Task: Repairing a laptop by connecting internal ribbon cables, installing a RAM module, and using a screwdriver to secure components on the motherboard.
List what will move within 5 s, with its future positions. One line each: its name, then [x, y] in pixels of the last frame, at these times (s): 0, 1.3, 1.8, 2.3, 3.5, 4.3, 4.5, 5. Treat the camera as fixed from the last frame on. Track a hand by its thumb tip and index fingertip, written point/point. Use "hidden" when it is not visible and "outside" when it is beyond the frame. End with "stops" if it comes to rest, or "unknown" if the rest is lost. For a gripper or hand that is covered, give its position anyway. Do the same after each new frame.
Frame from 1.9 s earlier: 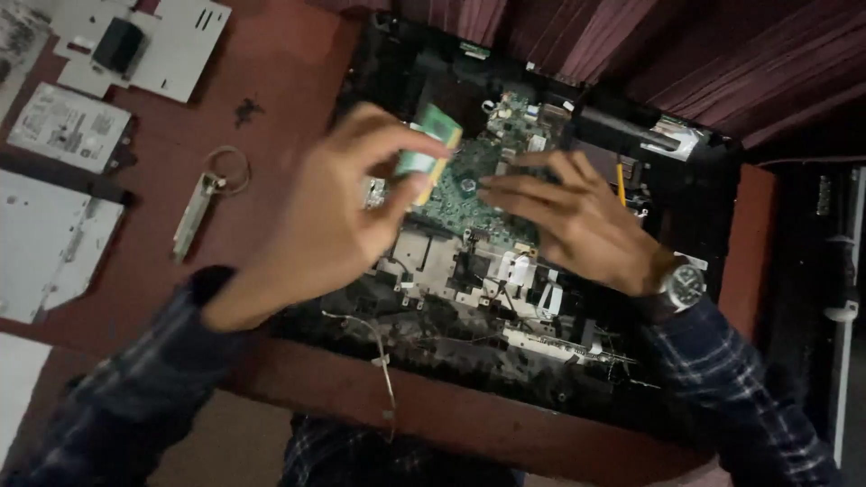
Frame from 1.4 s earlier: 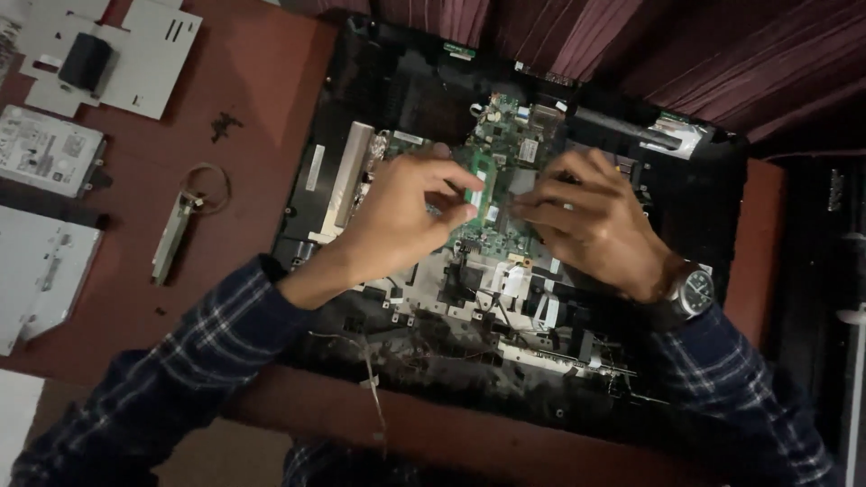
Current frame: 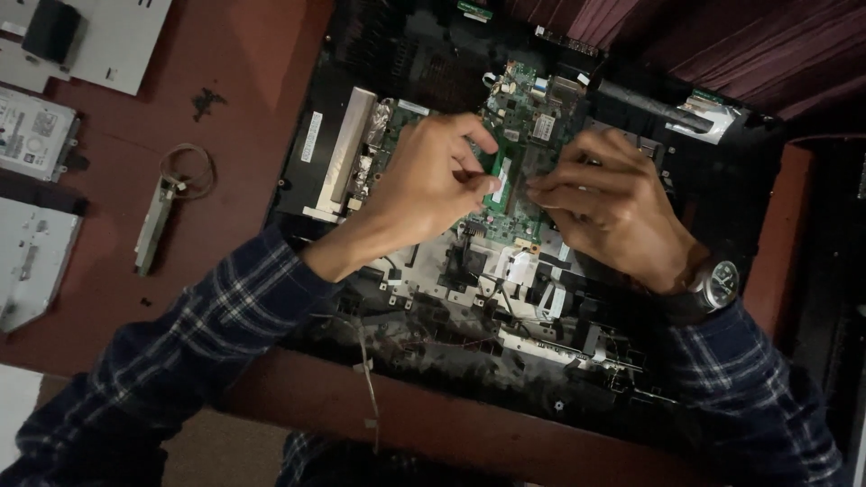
left hand: [497, 187]/[498, 161] [494, 181]/[494, 163] [491, 183]/[496, 171] [490, 186]/[499, 181] [451, 150]/[515, 119] [495, 163]/[482, 131] [496, 159]/[475, 122] [494, 162]/[473, 117]
right hand: [536, 197]/[530, 198] [534, 198]/[532, 197] [539, 193]/[536, 198] [535, 192]/[532, 196] [540, 203]/[513, 187] [539, 205]/[517, 193] [541, 197]/[515, 191] [554, 166]/[523, 153]

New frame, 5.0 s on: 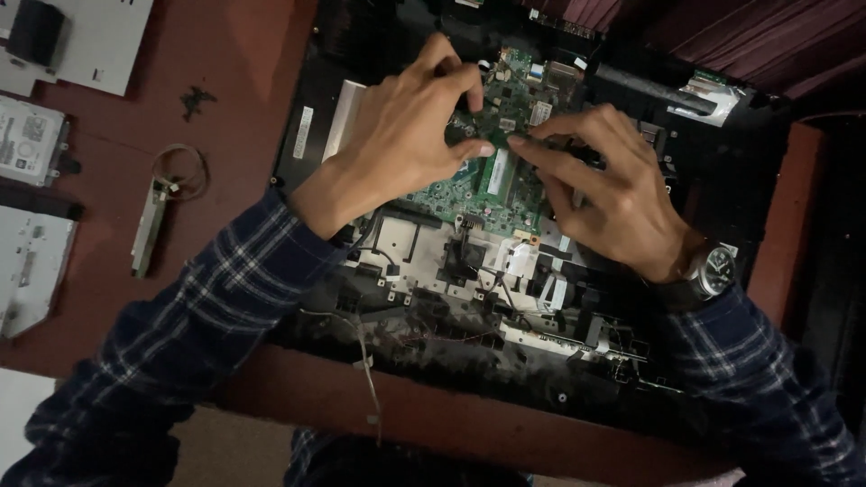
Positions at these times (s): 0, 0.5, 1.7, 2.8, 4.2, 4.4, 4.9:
left hand: [490, 153]/[467, 108] [490, 150]/[470, 109] [493, 152]/[472, 111] [493, 153]/[473, 114] [463, 118]/[487, 109] [466, 130]/[493, 124] [499, 147]/[520, 102]
right hand: [551, 156]/[517, 144] [549, 148]/[538, 139] [539, 172]/[529, 180] [536, 166]/[528, 172] [620, 127]/[594, 130] [567, 185]/[557, 195] [574, 169]/[558, 175]

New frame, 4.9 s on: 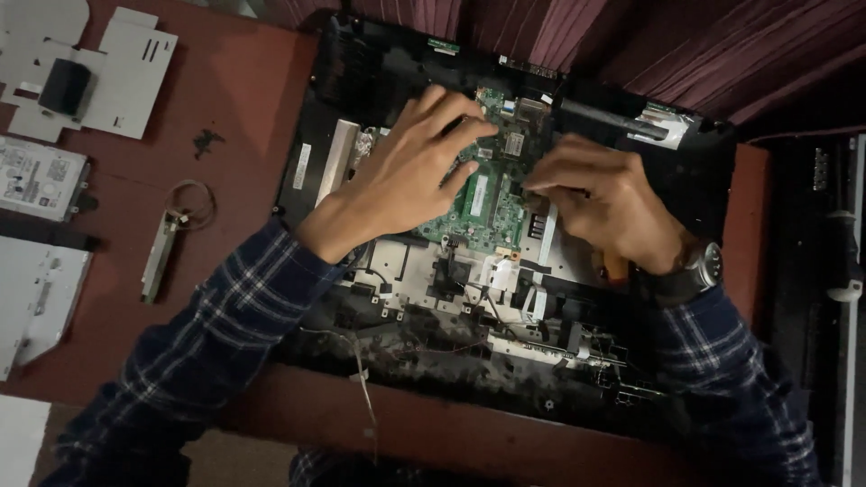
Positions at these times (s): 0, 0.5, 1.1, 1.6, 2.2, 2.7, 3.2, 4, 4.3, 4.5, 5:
left hand: [474, 168]/[490, 128] [490, 150]/[503, 87] [511, 144]/[526, 60] [508, 150]/[528, 61] [511, 154]/[530, 63] [503, 147]/[529, 59] [458, 109]/[474, 107] [492, 136]/[528, 53] [496, 141]/[518, 55] [495, 144]/[517, 59] [497, 149]/[513, 60]
right hand: [541, 184]/[526, 190] [537, 169]/[525, 165] [546, 178]/[523, 171] [544, 174]/[526, 168] [542, 171]/[526, 169] [538, 174]/[529, 177] [525, 173]/[522, 155] [524, 169]/[518, 163] [530, 163]/[524, 161] stops

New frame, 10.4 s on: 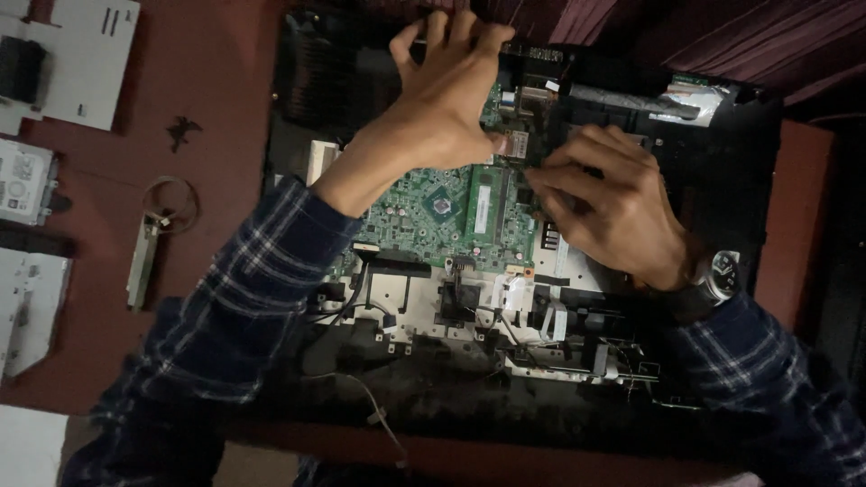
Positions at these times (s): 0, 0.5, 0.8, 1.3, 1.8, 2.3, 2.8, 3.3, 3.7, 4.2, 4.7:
left hand: [504, 143]/[506, 37] [506, 148]/[507, 44] [506, 148]/[505, 43] [504, 147]/[505, 44] [512, 144]/[505, 38] [441, 195]/[458, 165] [466, 163]/[467, 151] [486, 133]/[483, 136] [493, 141]/[488, 135] [492, 141]/[488, 132] [507, 118]/[504, 119]
right hand: [537, 180]/[532, 181] [538, 181]/[538, 182] [540, 182]/[536, 181] [541, 182]/[534, 182] [536, 180]/[533, 182] [531, 184]/[533, 169] [536, 183]/[534, 163] [518, 190]/[520, 131] [549, 136]/[549, 128] [514, 129]/[521, 137] [531, 114]/[522, 129]

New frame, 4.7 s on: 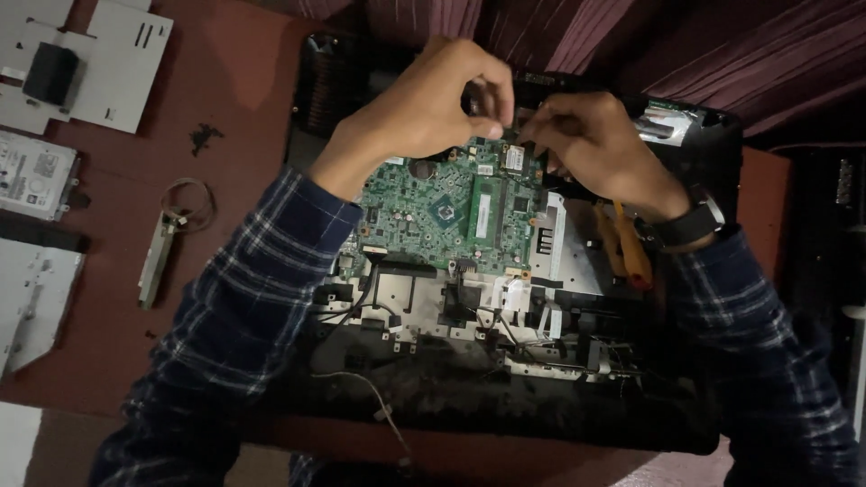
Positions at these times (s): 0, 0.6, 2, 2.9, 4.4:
left hand: [509, 131]/[507, 131] [506, 153]/[502, 141] [502, 147]/[500, 142] [503, 145]/[503, 139] [498, 146]/[499, 148]
right hand: [529, 129]/[521, 143] [521, 133]/[519, 139] [502, 145]/[519, 146] [504, 146]/[523, 146] [516, 148]/[518, 149]

